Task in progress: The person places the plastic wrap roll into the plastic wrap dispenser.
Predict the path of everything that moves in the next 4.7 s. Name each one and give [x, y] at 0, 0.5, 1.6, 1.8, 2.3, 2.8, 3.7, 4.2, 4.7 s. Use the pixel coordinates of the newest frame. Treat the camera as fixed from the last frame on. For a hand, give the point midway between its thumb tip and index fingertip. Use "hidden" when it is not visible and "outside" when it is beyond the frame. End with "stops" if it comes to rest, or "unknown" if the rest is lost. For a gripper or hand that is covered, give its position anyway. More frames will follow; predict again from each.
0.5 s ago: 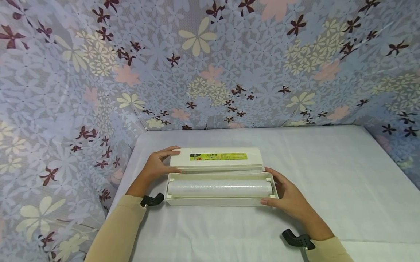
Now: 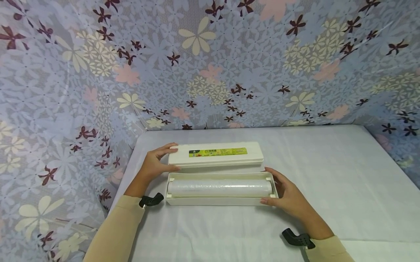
white dispenser lid with yellow-green label: [216, 154] [215, 151] [214, 151] [214, 154] [216, 164] [217, 172] [215, 180] [217, 183] [217, 184]
left hand: [184, 158] [181, 156] [174, 159] [174, 161] [174, 170] [174, 176] [173, 180] [175, 185] [175, 187]

